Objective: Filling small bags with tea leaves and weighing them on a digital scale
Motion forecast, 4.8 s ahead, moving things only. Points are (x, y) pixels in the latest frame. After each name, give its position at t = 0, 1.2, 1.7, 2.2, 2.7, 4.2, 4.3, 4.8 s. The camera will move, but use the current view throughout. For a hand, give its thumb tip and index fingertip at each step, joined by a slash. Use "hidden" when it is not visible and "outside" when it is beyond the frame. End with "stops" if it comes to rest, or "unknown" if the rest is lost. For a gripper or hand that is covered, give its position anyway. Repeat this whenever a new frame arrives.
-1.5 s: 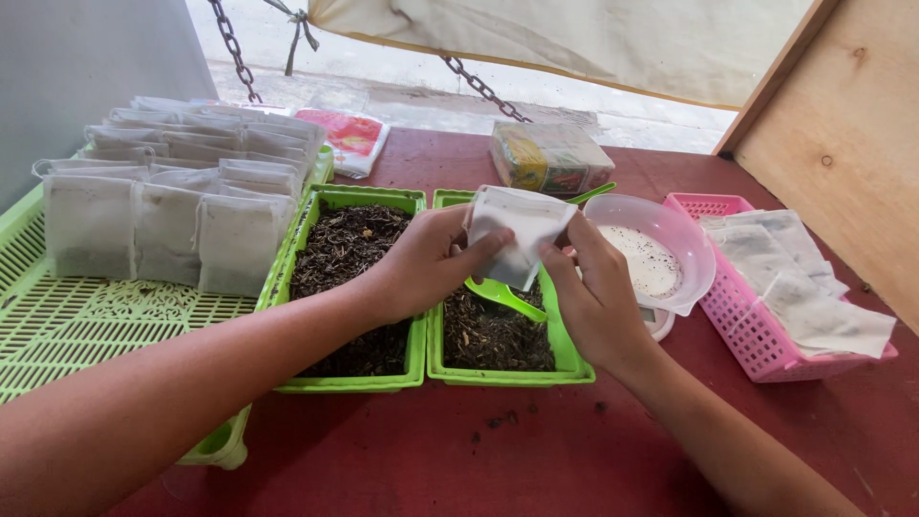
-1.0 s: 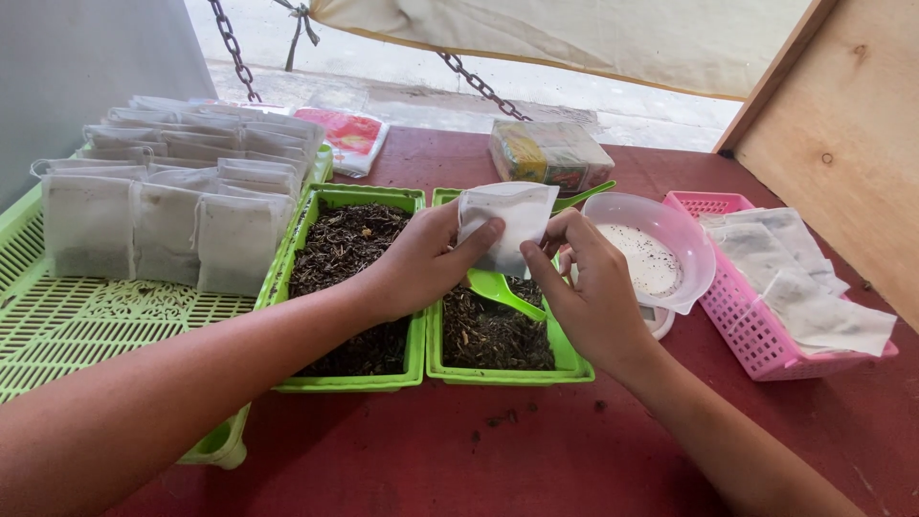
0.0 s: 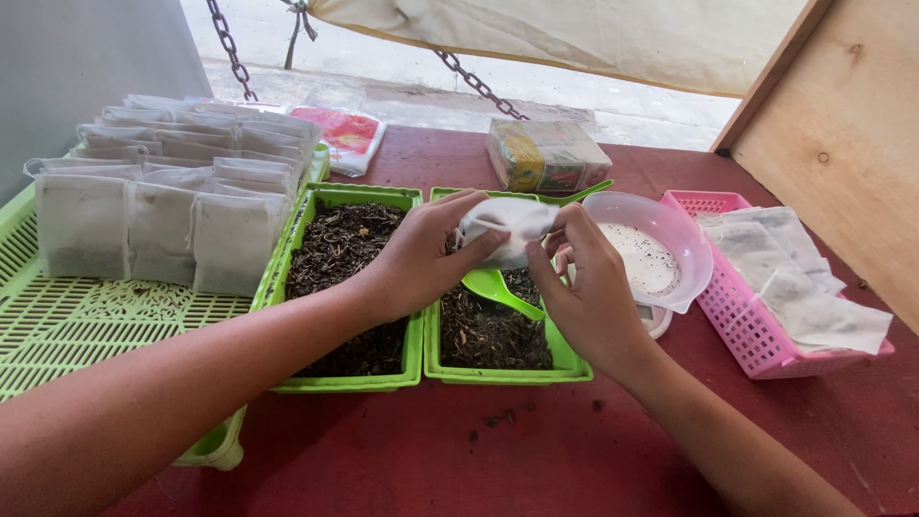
white tea bag with leaves: (508, 228) (514, 212) (516, 204) (533, 199) (522, 198) (513, 215) stops
left hand: (505, 231)/(501, 224) (492, 245)/(497, 218) (506, 254)/(504, 238) (508, 239)/(507, 244) (513, 242)/(515, 234) (501, 245)/(511, 229) (501, 245)/(510, 229) (507, 242)/(509, 220)
right hand: (532, 244)/(540, 238) (532, 240)/(528, 208) (525, 243)/(524, 262) (533, 242)/(531, 247) (528, 241)/(521, 243) (518, 257)/(517, 246) (521, 256)/(522, 243) (510, 260)/(521, 252)

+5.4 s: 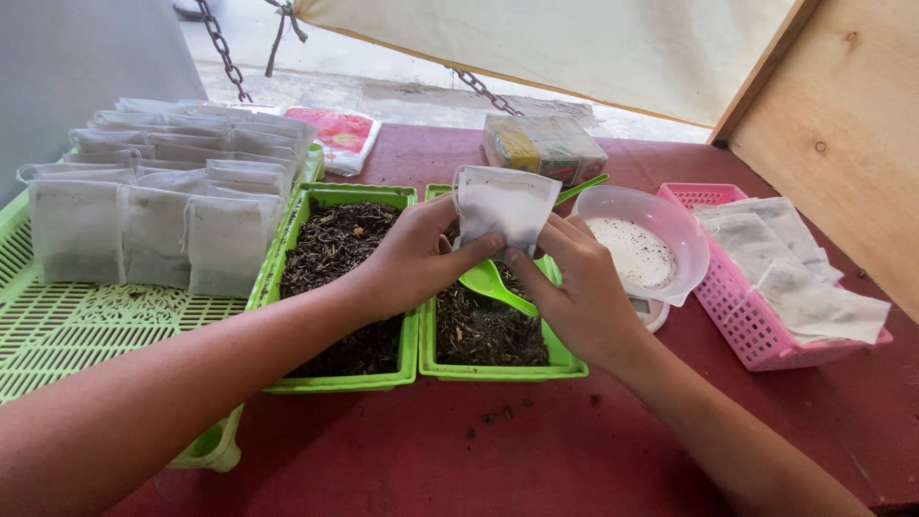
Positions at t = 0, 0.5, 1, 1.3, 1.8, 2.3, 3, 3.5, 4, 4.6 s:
white tea bag with leaves: (504, 210) (521, 199) (525, 198) (521, 198) (526, 191) (543, 175) (543, 179) (531, 188) (528, 191) (523, 197)
left hand: (498, 235)/(503, 216) (500, 236)/(500, 233) (500, 236)/(500, 239) (501, 236)/(505, 238) (495, 231)/(509, 216) (492, 230)/(490, 226) (491, 232)/(489, 229) (498, 238)/(491, 233) stops
right hand: (504, 247)/(512, 250) (518, 242)/(523, 242) (518, 243)/(530, 240) (519, 237)/(521, 241) (526, 234)/(542, 235) (546, 224)/(536, 224) (543, 229)/(531, 208) (540, 232)/(530, 227) (534, 237)/(524, 220) (531, 238)/(523, 218)

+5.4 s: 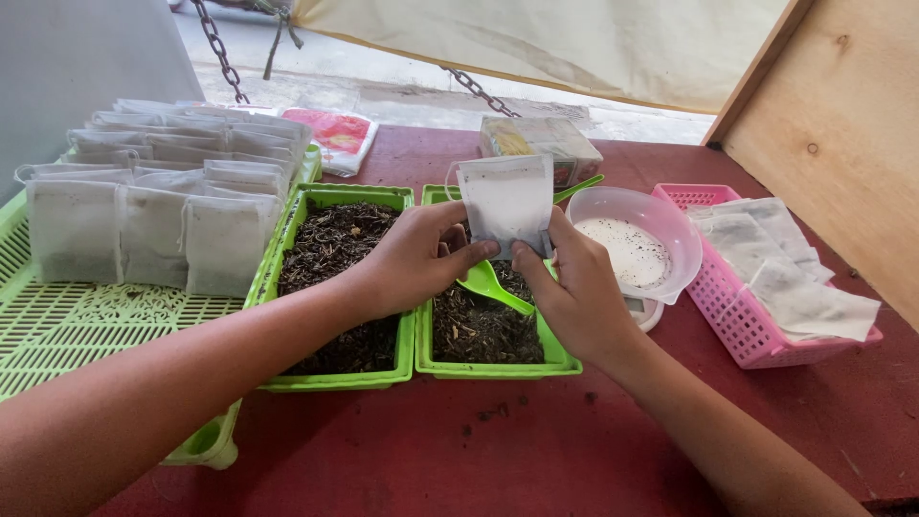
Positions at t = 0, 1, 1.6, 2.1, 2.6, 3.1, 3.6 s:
left hand: (481, 244)/(493, 221) (492, 245)/(501, 225) (492, 249)/(493, 238) (501, 252)/(509, 234) (493, 247)/(499, 241) (493, 248)/(498, 240) (486, 247)/(502, 213)
right hand: (522, 246)/(519, 236) (528, 242)/(516, 208) (519, 247)/(512, 236) (533, 239)/(518, 219) (525, 241)/(516, 223) (526, 240)/(514, 215) (524, 241)/(514, 213)

